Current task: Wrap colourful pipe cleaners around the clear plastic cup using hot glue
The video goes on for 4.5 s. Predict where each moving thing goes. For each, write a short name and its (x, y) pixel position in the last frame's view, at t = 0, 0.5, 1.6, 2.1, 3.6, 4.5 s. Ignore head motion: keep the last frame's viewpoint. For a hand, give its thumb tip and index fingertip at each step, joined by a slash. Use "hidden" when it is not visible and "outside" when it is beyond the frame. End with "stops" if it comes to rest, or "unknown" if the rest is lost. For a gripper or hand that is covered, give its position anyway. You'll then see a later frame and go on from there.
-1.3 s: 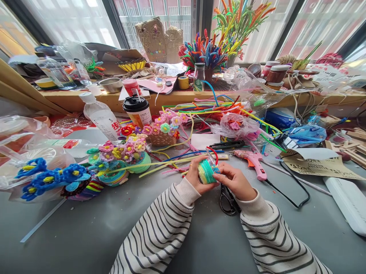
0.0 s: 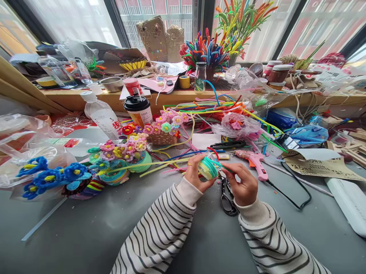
clear plastic cup wrapped in teal and yellow pipe cleaners: (209, 167) (207, 165) (201, 161) (185, 157) (195, 161) (203, 163)
left hand: (216, 178)/(206, 156) (218, 176)/(202, 155) (208, 166)/(199, 156) (188, 156)/(179, 153) (204, 164)/(188, 153) (214, 175)/(196, 150)
right hand: (224, 170)/(219, 164) (221, 172)/(216, 168) (215, 176)/(208, 171) (219, 175)/(212, 172) (218, 173)/(210, 170) (227, 172)/(226, 173)

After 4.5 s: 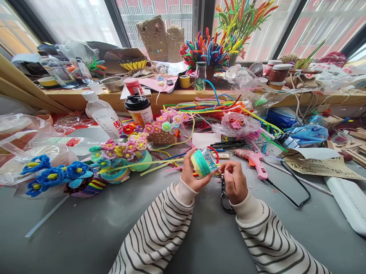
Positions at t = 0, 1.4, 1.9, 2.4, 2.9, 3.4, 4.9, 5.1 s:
clear plastic cup wrapped in teal and yellow pipe cleaners: (203, 162) (187, 156) (187, 156) (187, 156) (188, 157) (194, 158) (198, 162) (203, 162)
left hand: (214, 174)/(196, 149) (193, 155)/(179, 151) (194, 155)/(181, 153) (194, 155)/(180, 153) (194, 155)/(183, 153) (199, 159)/(191, 150) (189, 155)/(204, 155) (191, 153)/(214, 161)
right hand: (227, 171)/(225, 171) (227, 170)/(226, 171) (226, 170)/(224, 171) (225, 169)/(221, 171) (224, 170)/(222, 171) (220, 170)/(223, 170) (222, 171)/(220, 157) (210, 181)/(218, 155)

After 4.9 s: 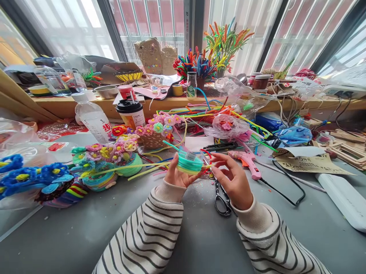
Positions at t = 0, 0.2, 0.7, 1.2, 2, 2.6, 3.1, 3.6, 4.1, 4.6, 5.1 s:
clear plastic cup wrapped in teal and yellow pipe cleaners: (190, 161) (196, 163) (200, 164) (199, 166) (187, 158) (189, 159) (192, 161) stops
pink hot glue gun: (247, 161) (247, 161) (247, 161) (247, 161) (246, 158) (240, 148) (232, 153) stops
left hand: (180, 154)/(196, 155) (183, 153)/(207, 162) (186, 158)/(203, 159) (191, 161)/(204, 160) (179, 154)/(184, 150) (179, 154)/(185, 151) (186, 156)/(191, 156) stops
right hand: (213, 168)/(211, 154) (202, 180)/(208, 151) (207, 176)/(205, 160) (205, 178)/(201, 166) (238, 163)/(250, 162) (232, 157)/(246, 150) (222, 161)/(237, 154) (221, 162)/(236, 154) (222, 162)/(237, 156) (224, 163)/(237, 157) (225, 163)/(239, 158)

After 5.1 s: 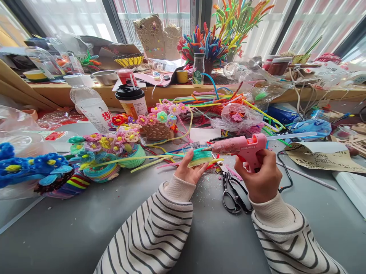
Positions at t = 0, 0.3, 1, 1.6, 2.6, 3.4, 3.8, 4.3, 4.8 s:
clear plastic cup wrapped in teal and yellow pipe cleaners: (200, 155) (200, 155) (199, 154) (198, 154) (198, 153) (196, 152) (197, 152) (207, 158) (210, 161)
pink hot glue gun: (246, 147) (247, 147) (248, 147) (250, 147) (250, 147) (251, 146) (262, 142) (251, 159) (251, 159)
left hand: (193, 150)/(198, 149) (192, 150)/(198, 149) (192, 150)/(195, 148) (191, 149)/(196, 149) (190, 149)/(196, 146) (187, 149)/(195, 146) (185, 148)/(199, 146) (192, 150)/(209, 149) (198, 154)/(213, 154)
right hand: (236, 157)/(252, 152) (236, 157)/(253, 152) (238, 157)/(254, 152) (240, 158)/(255, 153) (241, 157)/(256, 152) (241, 156)/(257, 152) (253, 150)/(267, 149) (230, 166)/(233, 151) (221, 173)/(224, 158)

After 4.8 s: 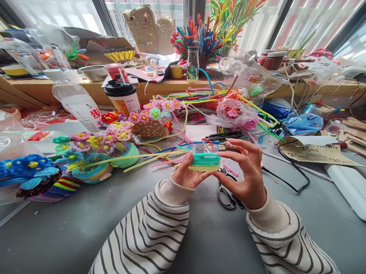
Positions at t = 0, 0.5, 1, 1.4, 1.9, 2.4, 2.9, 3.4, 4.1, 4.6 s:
left hand: (192, 151)/(208, 151) (193, 152)/(208, 150) (193, 152)/(208, 151) (194, 152)/(209, 151) (194, 153)/(207, 151) (194, 152)/(207, 151) (194, 153)/(207, 150) (196, 156)/(209, 154) (195, 157)/(209, 155) (198, 159)/(210, 154)

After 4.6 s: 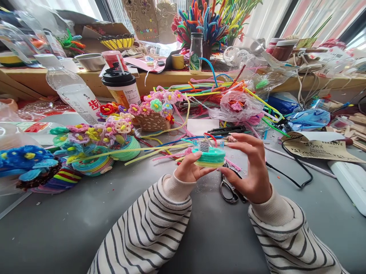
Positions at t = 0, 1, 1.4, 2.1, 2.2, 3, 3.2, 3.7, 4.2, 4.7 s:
clear plastic cup wrapped in teal and yellow pipe cleaners: (210, 154) (214, 149) (218, 154) (216, 153) stops
left hand: (201, 153)/(213, 148) (217, 162)/(203, 140) (221, 165)/(208, 144) (220, 166)/(207, 143) (221, 169)/(203, 139) (218, 171)/(205, 140) stops
right hand: (221, 167)/(227, 145) (230, 157)/(225, 158) (228, 160)/(220, 158) (225, 161)/(222, 162) (225, 161)/(221, 162) (224, 161)/(219, 161) (223, 161)/(219, 161) (222, 161)/(219, 163) stops

